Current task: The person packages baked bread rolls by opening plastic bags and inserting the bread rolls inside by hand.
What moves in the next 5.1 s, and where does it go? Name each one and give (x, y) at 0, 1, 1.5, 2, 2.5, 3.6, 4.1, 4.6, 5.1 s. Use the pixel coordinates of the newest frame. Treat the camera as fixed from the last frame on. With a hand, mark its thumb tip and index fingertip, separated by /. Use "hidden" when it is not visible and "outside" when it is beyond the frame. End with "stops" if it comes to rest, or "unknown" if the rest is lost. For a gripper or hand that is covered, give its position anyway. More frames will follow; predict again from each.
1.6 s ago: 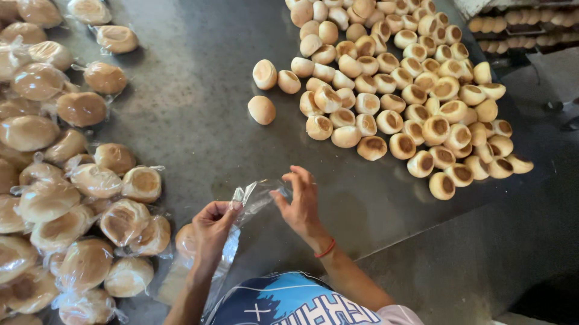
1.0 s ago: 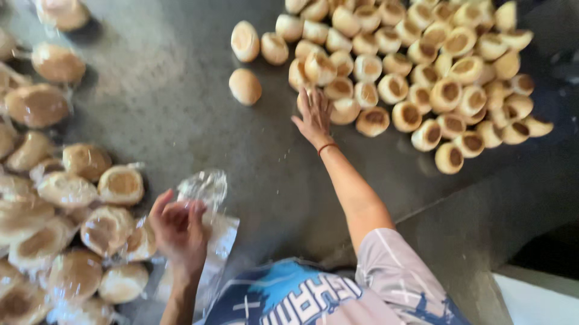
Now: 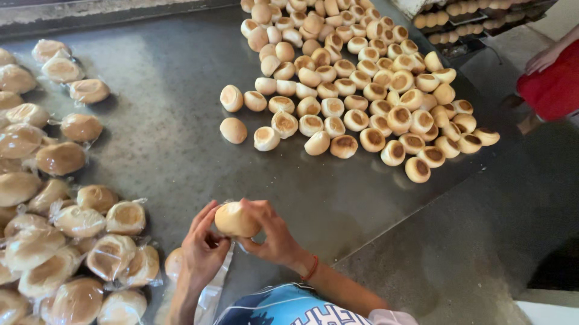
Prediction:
bread roll: (236, 219) (221, 254) (205, 254) (224, 265) (199, 258) (182, 253) hidden hidden hidden
clear plastic bag: (222, 227) (220, 252) (208, 246) (227, 257) (205, 251) (185, 247) hidden hidden hidden
left hand: (226, 243)/(224, 211) (203, 255)/(197, 243) (185, 236)/(190, 236) (218, 251)/(214, 244) (198, 244)/(207, 242) (172, 277)/(169, 270) (189, 293)/(142, 298) (170, 285)/(150, 280) (152, 292)/(150, 280)
right hand: (242, 240)/(247, 200) (243, 248)/(245, 242) (224, 220)/(222, 220) (214, 229)/(210, 232) (205, 245)/(200, 237) (189, 228)/(191, 228) (180, 262)/(177, 257) (197, 273)/(193, 269) (205, 261)/(200, 255)

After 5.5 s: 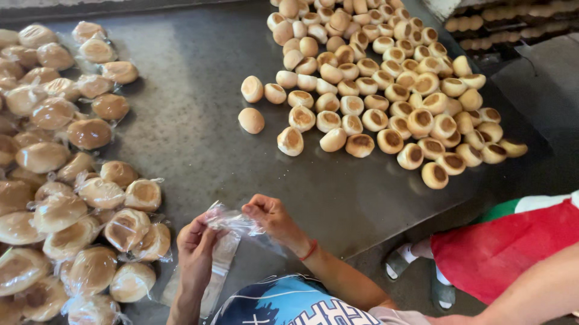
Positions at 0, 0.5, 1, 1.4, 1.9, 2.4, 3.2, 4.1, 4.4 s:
bread roll: (290, 142) (290, 142) (290, 142) (290, 142) (290, 142) (279, 154) (239, 221) (228, 228) (240, 216)
clear plastic bag: (240, 226) (260, 232) (257, 190) (257, 204) (225, 217) (216, 222) (242, 215) (230, 219) (236, 219)
left hand: (213, 224)/(215, 209) (242, 223)/(243, 220) (229, 176)/(241, 179) (238, 193)/(241, 196) (203, 214)/(205, 212) (190, 238)/(188, 228) (231, 236)/(226, 207) (216, 238)/(218, 209) (218, 240)/(225, 222)
right hand: (246, 208)/(246, 215) (260, 230)/(261, 229) (289, 160)/(288, 170) (272, 178)/(279, 176) (256, 176)/(264, 159) (284, 154)/(290, 142) (238, 235)/(236, 210) (238, 248)/(230, 222) (243, 228)/(243, 217)

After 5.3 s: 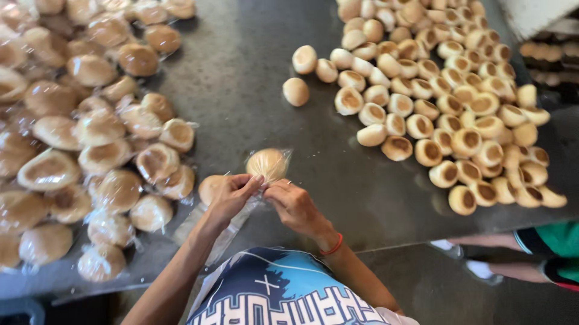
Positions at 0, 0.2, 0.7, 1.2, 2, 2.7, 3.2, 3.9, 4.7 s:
bread roll: (267, 165) (271, 211) (261, 199) (235, 194) hidden hidden hidden hidden hidden
bread roll: (296, 91) (296, 91) (296, 91) (296, 91) (296, 91) (296, 91) (270, 107) (279, 161) (266, 114)
clear plastic bag: (268, 167) (269, 208) (261, 198) (235, 194) hidden hidden hidden hidden hidden
clear plastic bag: hidden hidden hidden hidden (263, 196) (243, 163) (226, 165) (281, 155) (268, 119)
left hand: (260, 180)/(263, 186) (262, 195)/(268, 200) (260, 185)/(257, 184) (221, 189)/(215, 179) (235, 181)/(237, 177) (225, 177)/(229, 169) (236, 174)/(226, 154) (264, 172)/(271, 142) (246, 157)/(244, 151)
right hand: (272, 200)/(266, 195) (271, 196)/(266, 192) (263, 191)/(260, 183) (246, 174)/(248, 179) (264, 176)/(266, 178) (285, 116)/(301, 110) (277, 118)/(282, 105) (276, 186)/(276, 152) (294, 152)/(292, 153)

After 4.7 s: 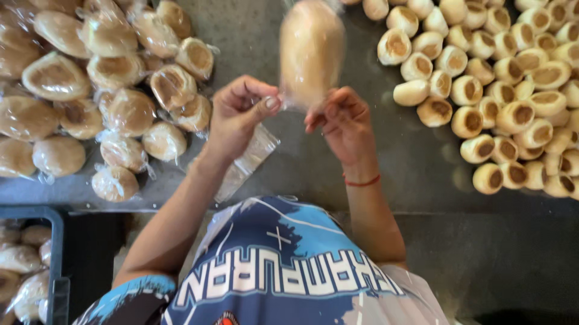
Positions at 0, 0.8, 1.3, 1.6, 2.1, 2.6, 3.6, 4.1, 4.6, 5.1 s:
bread roll: (310, 52) (274, 136) (254, 129) hidden hidden hidden hidden hidden hidden hidden
bread roll: (229, 128) (229, 128) (229, 128) (229, 128) (228, 130) (247, 121) (253, 118) stops
clear plastic bag: (310, 59) (276, 134) (259, 123) hidden hidden hidden hidden hidden hidden hidden
stack of clear plastic bags: (244, 161) (244, 161) (244, 161) (244, 161) (234, 171) (229, 155) (249, 151) (243, 149) (241, 145) (241, 163)
clear plastic bag: hidden hidden hidden hidden hidden hidden (261, 136) (266, 126) (273, 121) (276, 128)
left hand: (275, 102)/(273, 95) (274, 122)/(276, 116) (248, 109)/(249, 108) (218, 150)/(210, 141) (222, 166)/(210, 159) (217, 147)/(214, 139) (259, 119)/(253, 107) (249, 111)/(244, 109) (252, 105)/(250, 109) (258, 118)/(258, 118)
right hand: (332, 107)/(329, 108) (286, 114)/(280, 111) (280, 113)/(276, 112) (245, 44)/(246, 40) (236, 150)/(228, 118) (246, 137)/(243, 103) (265, 118)/(264, 122) (287, 104)/(293, 104) (292, 98)/(295, 95) (304, 94)/(300, 101)

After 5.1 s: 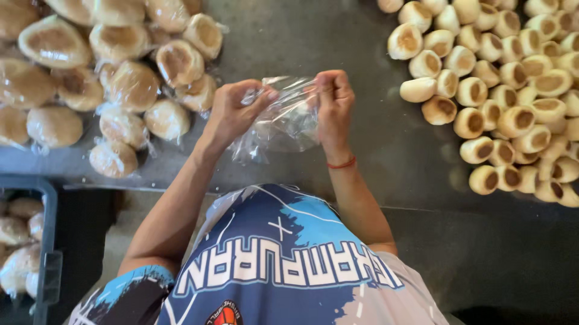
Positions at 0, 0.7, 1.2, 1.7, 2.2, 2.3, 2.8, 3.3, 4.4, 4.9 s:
bread roll: (268, 96) (268, 96) (280, 84) (301, 85) (291, 76) (295, 100) (334, 108) (344, 108) (330, 83) (321, 115)
stack of clear plastic bags: (249, 143) (231, 147) (196, 127) (263, 135) (262, 131) (271, 123) (291, 153) (314, 168) (294, 141) (273, 80)
clear plastic bag: (289, 110) (252, 106) (233, 63) (313, 67) (319, 62) (287, 60) (306, 115) (335, 120) (324, 87) (320, 113)
left hand: (272, 97)/(272, 97) (219, 96)/(223, 97) (198, 92)/(195, 61) (281, 102)/(283, 56) (271, 94)/(281, 42) (268, 87)/(276, 30) (301, 121)/(328, 75) (322, 140)/(354, 110) (323, 102)/(327, 96) (324, 102)/(326, 93)
right hand: (325, 77)/(318, 84) (271, 89)/(276, 86) (277, 87)/(295, 65) (301, 104)/(330, 47) (291, 105)/(295, 72) (293, 111)/(288, 76) (323, 131)/(362, 93) (327, 130)/(342, 109) (332, 121)/(333, 112) (331, 103)/(328, 95)

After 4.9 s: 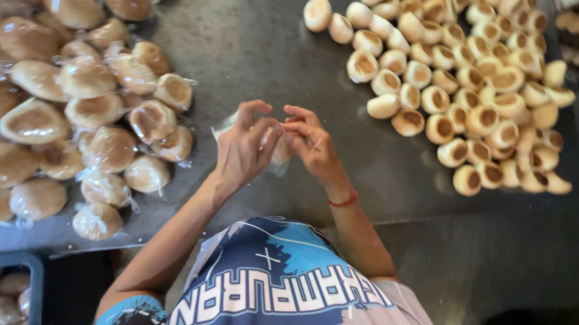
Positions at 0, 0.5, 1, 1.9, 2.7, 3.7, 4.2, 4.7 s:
bread roll: (280, 149) (241, 146) hidden hidden hidden hidden hidden hidden
bread roll: (383, 106) (383, 106) (383, 106) (383, 106) (314, 104) (291, 137) (256, 119) (280, 171)
stack of clear plastic bags: (226, 131) (219, 176) (195, 174) (271, 165) (281, 159) (272, 168) (261, 178) (197, 141)
clear plastic bag: (280, 147) (240, 145) hidden hidden hidden hidden hidden hidden
clear plastic bag: hidden hidden (223, 133) (286, 113) (279, 106) (287, 125) (256, 122) (279, 160)
left hand: (280, 137)/(280, 129) (229, 133)/(226, 128) (195, 129)/(189, 116) (284, 123)/(283, 124) (287, 125)/(287, 99) (275, 126)/(275, 117) (265, 131)/(270, 126) (256, 142)/(258, 139)
right hand: (288, 136)/(283, 130) (257, 133)/(257, 133) (187, 47)/(175, 27) (296, 126)/(300, 123) (331, 108)/(327, 92) (288, 153)/(295, 133) (276, 148)/(278, 132) (292, 136)/(295, 141)

